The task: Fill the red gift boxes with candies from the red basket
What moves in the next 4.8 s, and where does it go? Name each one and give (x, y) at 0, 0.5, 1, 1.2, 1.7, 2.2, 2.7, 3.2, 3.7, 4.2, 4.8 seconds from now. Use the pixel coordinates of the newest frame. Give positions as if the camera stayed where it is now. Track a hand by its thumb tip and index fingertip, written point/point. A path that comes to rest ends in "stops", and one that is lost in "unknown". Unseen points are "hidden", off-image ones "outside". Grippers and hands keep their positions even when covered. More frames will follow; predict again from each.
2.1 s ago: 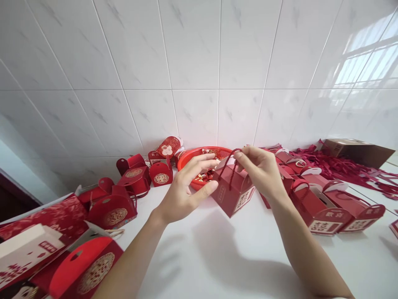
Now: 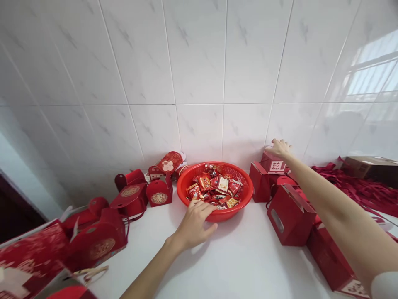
red gift box with round floral emblem: (159, 191) (159, 191) (157, 205) (176, 228) (208, 245) (209, 263) (208, 270) (219, 258) (217, 255) stops
left hand: (215, 224)/(218, 212) (173, 183)/(172, 170) (155, 193)/(164, 188) (176, 197)/(185, 194) (244, 281)/(246, 286) (209, 240)/(198, 259) (178, 297)/(194, 248) (206, 259)/(207, 236) (209, 205)/(210, 206) (209, 213)/(220, 201) (213, 202)/(213, 205)
right hand: (265, 149)/(267, 144) (212, 173)/(210, 164) (205, 195)/(204, 188) (203, 200)/(195, 193) (230, 233)/(224, 235) (228, 264)/(218, 232) (236, 285)/(223, 236) (233, 211)/(233, 203) (226, 206)/(221, 190) (224, 204)/(225, 200) (222, 184)/(219, 190)

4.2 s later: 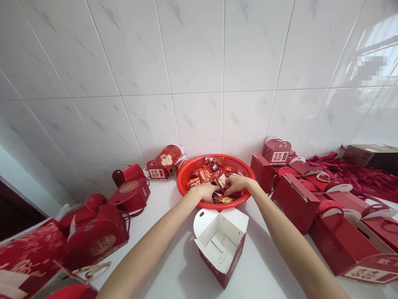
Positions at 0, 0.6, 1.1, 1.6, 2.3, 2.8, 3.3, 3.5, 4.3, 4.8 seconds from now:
left hand: (211, 206)/(221, 194) (215, 195)/(215, 198) (222, 178)/(212, 183) (220, 174)/(211, 181) (218, 175)/(219, 166) (214, 172)/(221, 167) (221, 177)/(224, 173) (220, 185)/(223, 183) (210, 181)/(214, 178) (217, 177)/(219, 178)
right hand: (226, 197)/(227, 193) (223, 176)/(220, 183) (225, 170)/(225, 168) (226, 172)/(226, 166) (227, 171)/(229, 164) (224, 170)/(221, 170) (225, 183)/(222, 174) (223, 180)/(225, 175) (225, 197)/(226, 195) (222, 177)/(224, 176)

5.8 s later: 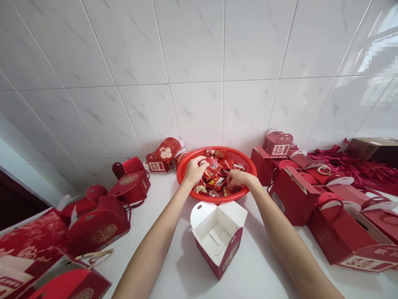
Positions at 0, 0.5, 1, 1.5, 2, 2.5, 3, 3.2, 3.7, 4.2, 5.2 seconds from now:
red gift box with round floral emblem: (219, 238) (219, 238) (219, 238) (219, 238) (219, 238) (219, 238) (219, 238) (219, 238) (220, 241) (210, 252) (216, 233)
bunch of red candy packets: (210, 165) (211, 167) (211, 167) (210, 163) (206, 159) (206, 176) (215, 229) (212, 245) stops
small bunch of red and white wrapped candies: hidden hidden hidden (225, 173) (225, 166) (229, 167) (229, 178) (223, 199) (224, 255) hidden hidden
left hand: (208, 163)/(209, 163) (209, 164)/(210, 163) (210, 165)/(211, 163) (207, 161)/(207, 162) (204, 158)/(204, 156) (204, 172)/(203, 168) (213, 219)/(224, 208) (206, 225)/(216, 218) (195, 231)/(203, 220) (202, 238)/(211, 207) (205, 229)/(203, 213)
right hand: (232, 190)/(230, 190) (235, 184)/(228, 183) (235, 195)/(225, 189) (221, 182)/(218, 177) (220, 172)/(221, 167) (223, 171)/(223, 165) (219, 179)/(215, 171) (212, 194)/(206, 190) (217, 212)/(215, 207) (224, 238)/(230, 220) (216, 211)/(223, 210)

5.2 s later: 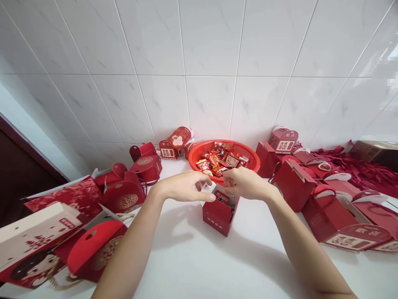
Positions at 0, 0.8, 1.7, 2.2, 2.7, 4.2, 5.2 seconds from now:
red gift box with round floral emblem: (220, 211) (221, 211) (219, 213) (277, 147) hidden (290, 151) (296, 150)
red gift box with gold emblem and cord handles: (124, 194) (124, 194) (124, 194) (124, 194) (124, 194) (124, 194) (131, 196)
left hand: (215, 199)/(212, 190) (220, 205)/(220, 192) (219, 205)/(219, 208) (214, 176)/(219, 167) (216, 181)/(220, 174) (215, 188)/(220, 182) (157, 173)/(154, 170)
right hand: (223, 189)/(229, 189) (226, 207)/(231, 194) (215, 215)/(219, 195) (275, 133)/(285, 136) unknown

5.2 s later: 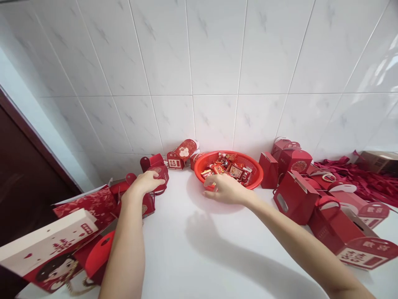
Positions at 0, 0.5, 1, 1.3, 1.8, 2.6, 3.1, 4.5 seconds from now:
red gift box with gold emblem and cord handles: (143, 203) (171, 216) (223, 229) (214, 226) (211, 230) (212, 224) (207, 223) (228, 222)
left hand: (167, 182)/(163, 179) (177, 207)/(193, 201) (234, 222)/(243, 229) (213, 220)/(205, 222) (207, 234)/(210, 221) (205, 227)/(221, 200) (194, 232)/(211, 210) (224, 195)/(231, 186)
right hand: (205, 194)/(207, 191) (208, 194)/(205, 191) (232, 208)/(230, 211) (237, 214)/(233, 214) (232, 224)/(228, 221) (217, 230)/(220, 203) (216, 238)/(226, 218) (234, 193)/(227, 190)

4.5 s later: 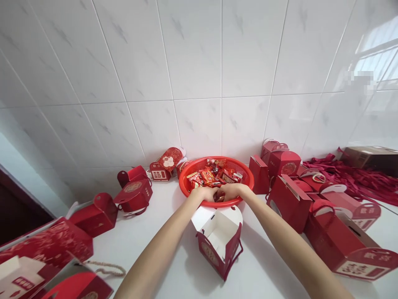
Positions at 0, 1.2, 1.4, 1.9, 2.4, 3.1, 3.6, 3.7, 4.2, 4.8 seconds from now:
bunch of gold and red wrapped candies: hidden (226, 175) (225, 172) (226, 173) (226, 175) (232, 168) (232, 168) (232, 167) (233, 161) (231, 176)
handful of dark red wrapped candies: hidden (207, 179) (208, 180) (210, 177) (212, 177) (220, 186) (216, 183) (215, 182) (210, 177) (207, 207)
left hand: (214, 208)/(222, 196) (209, 172)/(214, 171) (212, 177)/(214, 172) (214, 180)/(213, 166) (218, 184)/(218, 165) (219, 194)/(226, 191) (235, 187)/(233, 187) (234, 186)/(233, 187) (224, 181)/(219, 179) (221, 218)/(220, 207)
right hand: (225, 204)/(217, 202) (221, 181)/(219, 173) (221, 175)/(218, 172) (221, 174)/(219, 171) (221, 181)/(220, 173) (228, 169)/(232, 163) (229, 168)/(233, 163) (229, 168)/(233, 163) (230, 163)/(231, 156) (227, 179)/(224, 166)

